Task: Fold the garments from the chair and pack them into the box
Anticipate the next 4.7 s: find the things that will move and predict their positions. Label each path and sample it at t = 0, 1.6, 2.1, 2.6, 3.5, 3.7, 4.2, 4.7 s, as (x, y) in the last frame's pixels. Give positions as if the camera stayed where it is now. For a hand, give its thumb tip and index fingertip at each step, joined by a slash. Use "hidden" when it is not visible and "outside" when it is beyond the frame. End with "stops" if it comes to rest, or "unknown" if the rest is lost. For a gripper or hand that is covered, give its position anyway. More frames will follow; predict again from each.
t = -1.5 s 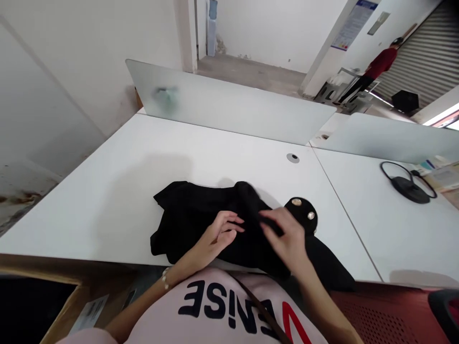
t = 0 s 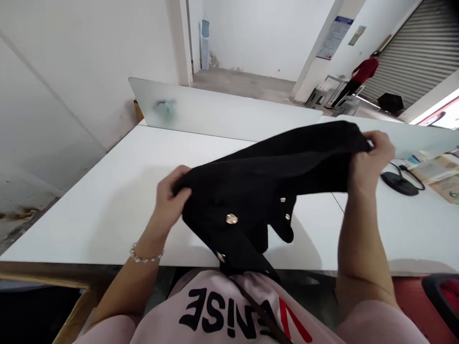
black cardigan with gold buttons: (255, 186) hidden hidden (248, 197) (246, 201) (247, 201) (247, 204) (248, 204)

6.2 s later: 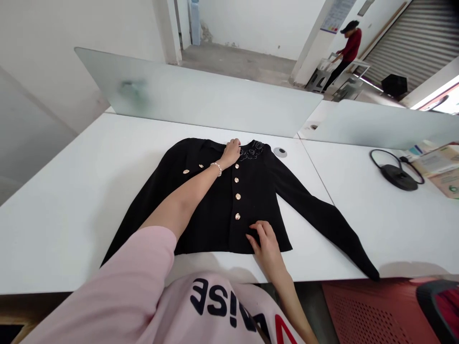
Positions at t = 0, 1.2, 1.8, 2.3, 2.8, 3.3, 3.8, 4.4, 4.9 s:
left hand: (238, 148)/(241, 146) (191, 163)/(198, 164) (196, 148)/(190, 149) (207, 133)/(205, 135) (219, 152)/(224, 149) (230, 172)/(234, 163) stops
right hand: (252, 233)/(250, 229) (161, 274)/(159, 259) (154, 266)/(148, 260) (217, 235)/(205, 237) (231, 253)/(223, 251) (245, 251)/(236, 247) (182, 249)/(183, 246) (202, 247)/(199, 243) (273, 232)/(274, 230)

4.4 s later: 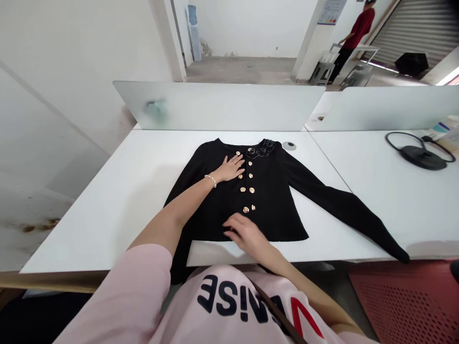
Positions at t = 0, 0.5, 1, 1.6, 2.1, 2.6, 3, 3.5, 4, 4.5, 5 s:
left hand: (243, 170)/(246, 162) (243, 171)/(245, 160) (252, 187)/(253, 177) (254, 191)/(255, 179) unknown
right hand: (227, 232)/(224, 229) (290, 217)/(291, 216) (260, 229)/(258, 225) (298, 221)/(298, 214) (382, 239)/(373, 234) unknown

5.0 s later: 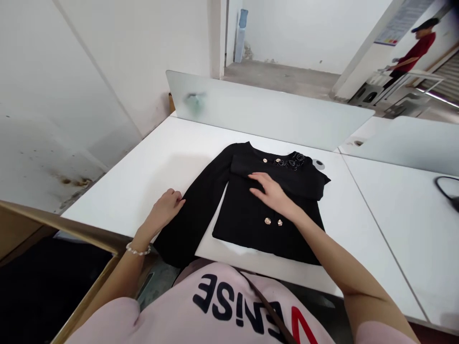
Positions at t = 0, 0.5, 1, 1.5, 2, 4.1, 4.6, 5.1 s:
black cardigan with gold buttons: (269, 203) (271, 201) (272, 202) (271, 201) (268, 201) (272, 188) (278, 210) (273, 221)
left hand: (186, 198)/(180, 202) (169, 214)/(164, 205) (197, 191)/(196, 185) (240, 179)/(234, 175) (236, 186)/(242, 178) (250, 143)/(247, 137) (219, 195)/(230, 196) (235, 190)/(245, 188)
right hand: (252, 189)/(248, 178) (201, 233)/(191, 220) (192, 257)/(194, 207) (255, 220)/(234, 207) (290, 205)/(298, 212) (308, 168)/(315, 164) (337, 225)/(339, 225) (321, 217)/(311, 206)

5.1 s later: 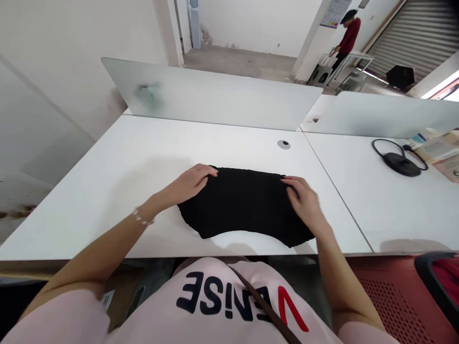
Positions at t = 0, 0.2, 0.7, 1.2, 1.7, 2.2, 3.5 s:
black cardigan with gold buttons: (247, 204) (247, 204) (247, 204) (250, 204) (244, 202) (220, 201) (212, 209)
left hand: (206, 181)/(217, 177) (225, 173)/(224, 174) (214, 175)/(216, 173) (245, 214)/(253, 203) (240, 190)/(249, 191) (212, 167)/(215, 160) (202, 187)/(204, 181)
right hand: (289, 190)/(280, 182) (261, 185)/(259, 174) (312, 196)/(319, 191) (302, 211)/(313, 204) (274, 191)/(280, 167) (214, 223)/(193, 214) (219, 211)/(213, 199)

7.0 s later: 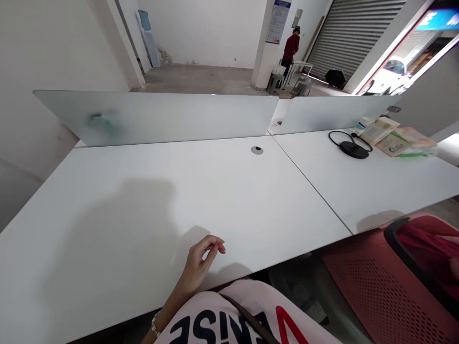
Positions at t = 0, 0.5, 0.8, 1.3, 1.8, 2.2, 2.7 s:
red plaid shirt: (432, 248) (331, 236) (294, 231) (251, 226) (246, 228) (235, 223) (222, 233)
left hand: (219, 242)/(224, 245) (225, 241)/(229, 243) (225, 239)/(228, 235) (151, 222)/(161, 219) (201, 235)/(195, 224) (219, 247)/(213, 228) (199, 227)/(197, 221)

